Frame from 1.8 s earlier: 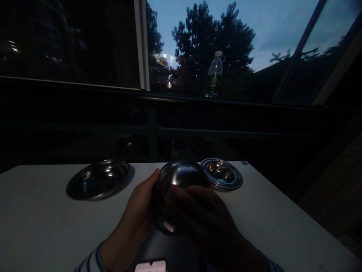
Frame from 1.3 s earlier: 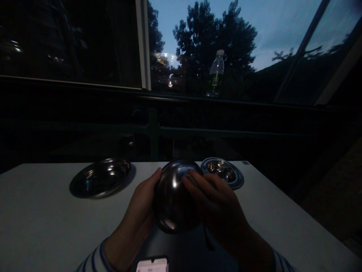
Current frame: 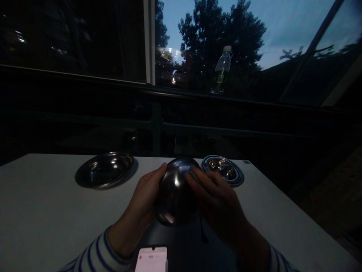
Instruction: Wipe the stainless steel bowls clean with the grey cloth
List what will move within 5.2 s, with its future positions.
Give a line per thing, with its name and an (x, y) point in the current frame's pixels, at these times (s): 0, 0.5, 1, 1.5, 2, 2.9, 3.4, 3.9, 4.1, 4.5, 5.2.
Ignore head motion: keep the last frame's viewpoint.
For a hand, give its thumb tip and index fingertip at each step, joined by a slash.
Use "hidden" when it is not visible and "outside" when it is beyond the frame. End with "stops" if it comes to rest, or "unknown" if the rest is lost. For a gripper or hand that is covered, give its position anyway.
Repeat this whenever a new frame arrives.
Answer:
stainless steel bowl: (179, 190) (181, 189) (181, 188) (184, 192) (179, 182) (182, 181) (172, 169) (175, 169) (167, 161) (183, 180) (177, 178)
grey cloth: (193, 178) (175, 192) (176, 188) (179, 184) (173, 192) (173, 189) (173, 189) (174, 191) (176, 184) (177, 190) (169, 192)
left hand: (169, 165)/(175, 171) (166, 167)/(172, 172) (163, 166)/(170, 169) (165, 167)/(173, 170) (161, 166)/(169, 167) (155, 163)/(165, 163) (150, 160)/(160, 157) (147, 156)/(156, 153) (144, 155)/(153, 151) (161, 163)/(171, 164) (155, 164)/(164, 163)
right hand: (194, 192)/(182, 180) (181, 202)/(171, 190) (182, 202)/(172, 190) (183, 201)/(171, 189) (183, 202)/(171, 194) (182, 209)/(169, 195) (182, 206)/(170, 194) (183, 206)/(171, 193) (183, 204)/(172, 193) (186, 202)/(175, 191) (181, 203)/(169, 191)

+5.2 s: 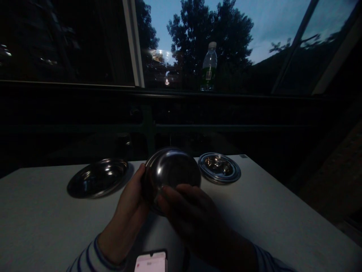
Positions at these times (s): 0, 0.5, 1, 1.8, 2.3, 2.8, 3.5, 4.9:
stainless steel bowl: (172, 181) (160, 165) (160, 164) (164, 165) (170, 178) (174, 187) (173, 185) (175, 191)
grey cloth: (162, 196) (170, 187) (168, 192) (192, 169) (195, 170) (201, 166) (176, 183) (176, 186)
left hand: (149, 168)/(157, 166) (135, 160)/(141, 156) (132, 156)/(139, 154) (134, 159)/(140, 153) (148, 162)/(154, 162) (154, 164)/(160, 167) (153, 164)/(163, 166) (157, 169)/(165, 172)
right hand: (175, 207)/(162, 195) (177, 203)/(167, 192) (181, 203)/(171, 191) (193, 184)/(184, 173) (197, 179)/(187, 167) (201, 173)/(193, 162) (181, 198)/(172, 187) (183, 193)/(175, 186)

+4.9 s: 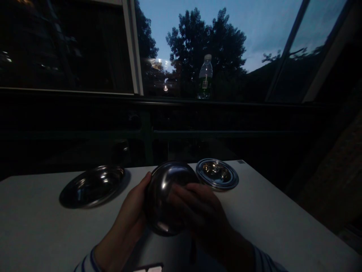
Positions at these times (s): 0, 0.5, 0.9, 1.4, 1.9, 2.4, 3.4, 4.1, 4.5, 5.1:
stainless steel bowl: (172, 198) (174, 199) (172, 194) (168, 184) (169, 184) (165, 183) (173, 192) (169, 189) (166, 186) (165, 184)
grey cloth: (173, 193) (179, 184) (181, 185) (169, 197) (169, 199) (173, 196) (170, 196) (182, 183) (188, 179) (180, 188)
left hand: (154, 175)/(163, 179) (157, 176)/(165, 180) (152, 174)/(161, 175) (143, 171)/(153, 171) (143, 170)/(153, 169) (139, 169)/(150, 167) (151, 173)/(161, 174) (149, 172)/(158, 172) (146, 172)/(155, 171) (142, 171)/(151, 169)
right hand: (181, 201)/(173, 194) (181, 199)/(174, 188) (181, 202)/(173, 191) (177, 209)/(165, 204) (176, 212)/(166, 206) (180, 205)/(170, 200) (179, 202)/(172, 194) (186, 191)/(179, 185) (191, 187)/(183, 180) (186, 196)/(176, 189)

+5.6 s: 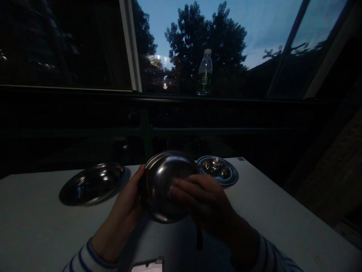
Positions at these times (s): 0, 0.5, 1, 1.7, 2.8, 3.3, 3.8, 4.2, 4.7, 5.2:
stainless steel bowl: (169, 186) (177, 201) (174, 200) (167, 189) (167, 187) (170, 195) (173, 191) (169, 191) (169, 191) (175, 202)
grey cloth: (175, 188) (188, 175) (176, 183) (185, 176) (177, 178) (180, 182) (159, 197) (164, 192) (186, 176) (181, 182)
left hand: (148, 170)/(156, 172) (161, 177)/(170, 179) (157, 175)/(166, 177) (149, 172)/(154, 169) (146, 170)/(154, 169) (151, 171)/(161, 172) (150, 171)/(160, 174) (148, 171)/(158, 172) (149, 171)/(158, 171) (163, 177)/(171, 180)
right hand: (182, 197)/(173, 191) (186, 190)/(178, 177) (178, 203)/(169, 186) (186, 192)/(174, 180) (186, 203)/(169, 193) (186, 205)/(170, 189) (168, 223)/(154, 203) (171, 215)/(160, 193) (181, 196)/(174, 175) (177, 202)/(169, 181)

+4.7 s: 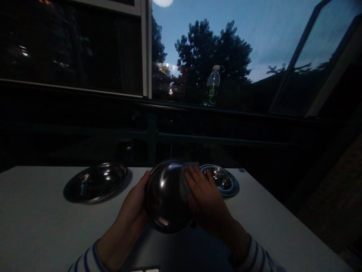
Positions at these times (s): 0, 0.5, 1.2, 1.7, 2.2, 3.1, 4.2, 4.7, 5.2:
stainless steel bowl: (171, 196) (177, 208) (179, 209) (179, 212) (179, 209) (176, 200) (172, 196) (172, 195) (180, 196)
grey cloth: (189, 183) (184, 188) (179, 187) (182, 185) (172, 200) (167, 207) (194, 179) (187, 182) (168, 204)
left hand: (154, 175)/(162, 175) (167, 182)/(174, 185) (163, 181)/(172, 195) (169, 186)/(176, 189) (167, 188)/(171, 192) (162, 182)/(168, 184) (154, 176)/(161, 173) (153, 177)/(160, 175) (163, 183)/(170, 187)
right hand: (183, 203)/(178, 181) (180, 208)/(173, 186) (181, 212)/(172, 194) (178, 211)/(171, 194) (167, 235)/(159, 214) (163, 248)/(154, 223) (190, 200)/(182, 177) (185, 204)/(177, 182) (170, 225)/(159, 205)

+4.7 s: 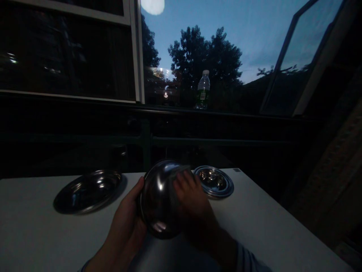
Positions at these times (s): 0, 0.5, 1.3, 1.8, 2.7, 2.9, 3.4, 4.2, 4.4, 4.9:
stainless steel bowl: (166, 199) (174, 200) (173, 212) (168, 196) (169, 180) (171, 190) (169, 196) (175, 214) (174, 211) (168, 194)
grey cloth: (181, 185) (162, 208) (180, 186) (197, 190) (171, 208) (196, 182) (190, 178) (182, 181) (166, 197) (162, 208)
left hand: (147, 182)/(154, 180) (157, 187)/(163, 191) (166, 188)/(169, 207) (146, 179)/(155, 179) (141, 173)/(145, 171) (146, 179)/(149, 175) (149, 180)/(156, 178) (163, 188)/(170, 191) (157, 188)/(162, 196) (149, 182)/(154, 180)
right hand: (179, 208)/(171, 186) (165, 230)/(153, 210) (183, 203)/(173, 188) (202, 183)/(195, 167) (161, 244)/(150, 224) (201, 193)/(193, 169) (187, 197)/(181, 174) (182, 199)/(174, 181) (159, 232)/(152, 208) (156, 247)/(147, 222)

